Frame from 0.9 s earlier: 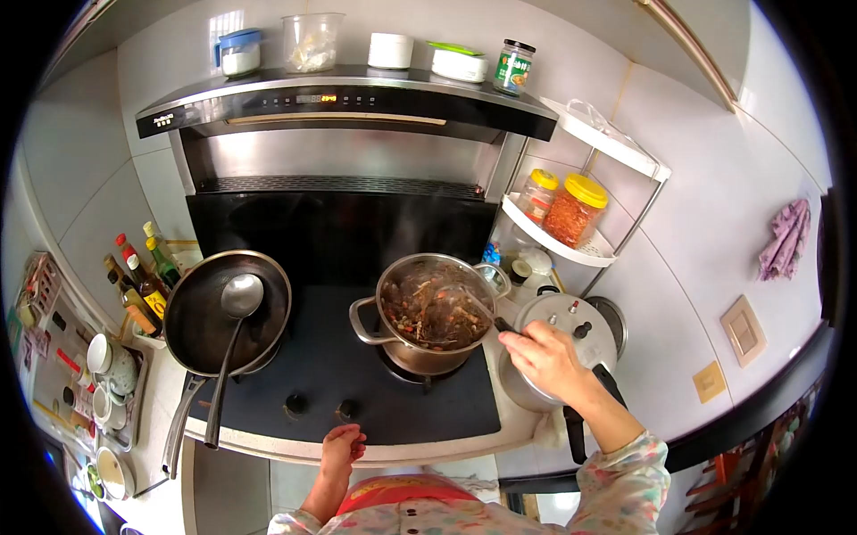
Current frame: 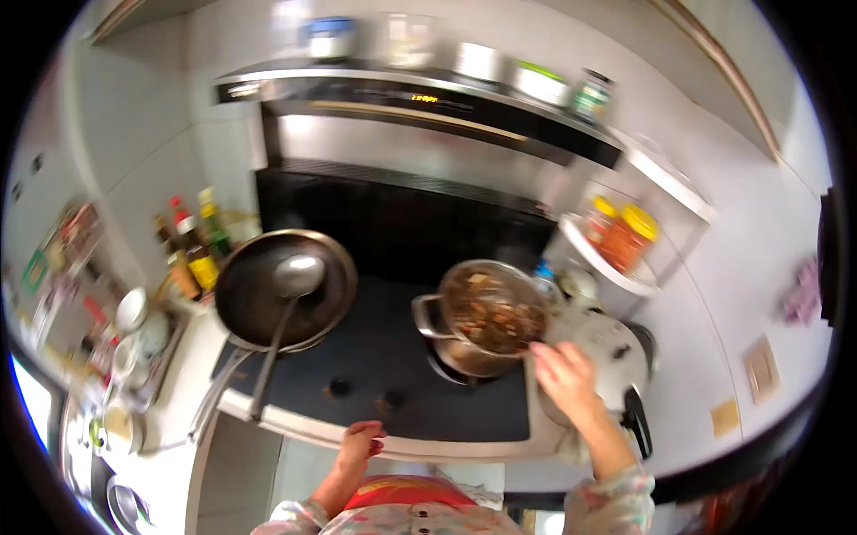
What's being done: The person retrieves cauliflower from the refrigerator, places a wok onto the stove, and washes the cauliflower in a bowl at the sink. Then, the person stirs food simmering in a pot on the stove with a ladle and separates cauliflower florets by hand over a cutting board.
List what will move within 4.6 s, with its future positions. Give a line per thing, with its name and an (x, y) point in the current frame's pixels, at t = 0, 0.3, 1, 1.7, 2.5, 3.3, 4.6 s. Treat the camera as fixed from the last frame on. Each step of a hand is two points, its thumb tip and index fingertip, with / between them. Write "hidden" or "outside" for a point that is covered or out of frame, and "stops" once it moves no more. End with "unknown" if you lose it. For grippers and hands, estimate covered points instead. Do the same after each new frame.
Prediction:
steel ladle with black handle: (516, 334) (554, 301) (207, 490) (152, 534) (132, 492) hidden (156, 528)
left hand: (376, 427)/(378, 424) (344, 446)/(347, 443) outside unknown
right hand: (544, 361)/(540, 348) (591, 351)/(590, 339) (236, 513)/(232, 507) outside (119, 501)/(113, 493) (129, 515)/(131, 516) outside/(138, 529)

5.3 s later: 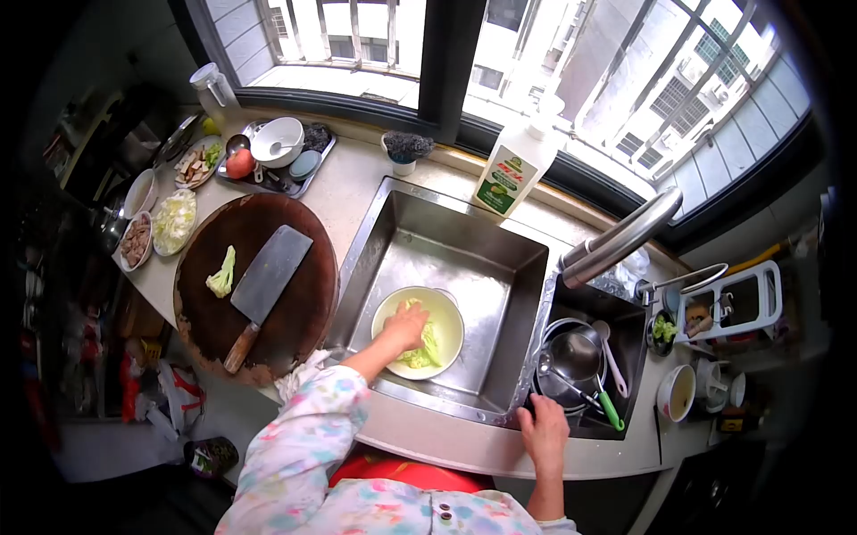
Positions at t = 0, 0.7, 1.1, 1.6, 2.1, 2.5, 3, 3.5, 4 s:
cauliflower floret: hidden hidden (415, 310) (285, 296) (192, 280) (195, 282) (190, 294) (231, 272) (187, 286)
thin strip of cauliflower stem peel: hidden hidden hidden hidden hidden hidden hidden (178, 274) (159, 299)
left hand: (419, 347)/(426, 311) (412, 321)/(411, 300) (421, 319)/(421, 315) (285, 295)/(287, 283) (196, 287)/(196, 267) (188, 286)/(185, 274) (187, 282)/(190, 285) (169, 276)/(171, 276) (155, 303)/(159, 302)
right hand: (522, 413)/(536, 399) (437, 348)/(443, 333) (444, 350)/(450, 339) (420, 369)/(422, 357) (232, 323)/(240, 305) (202, 285)/(205, 279) (192, 289)/(197, 286) (238, 264)/(241, 266) (189, 293)/(184, 270)

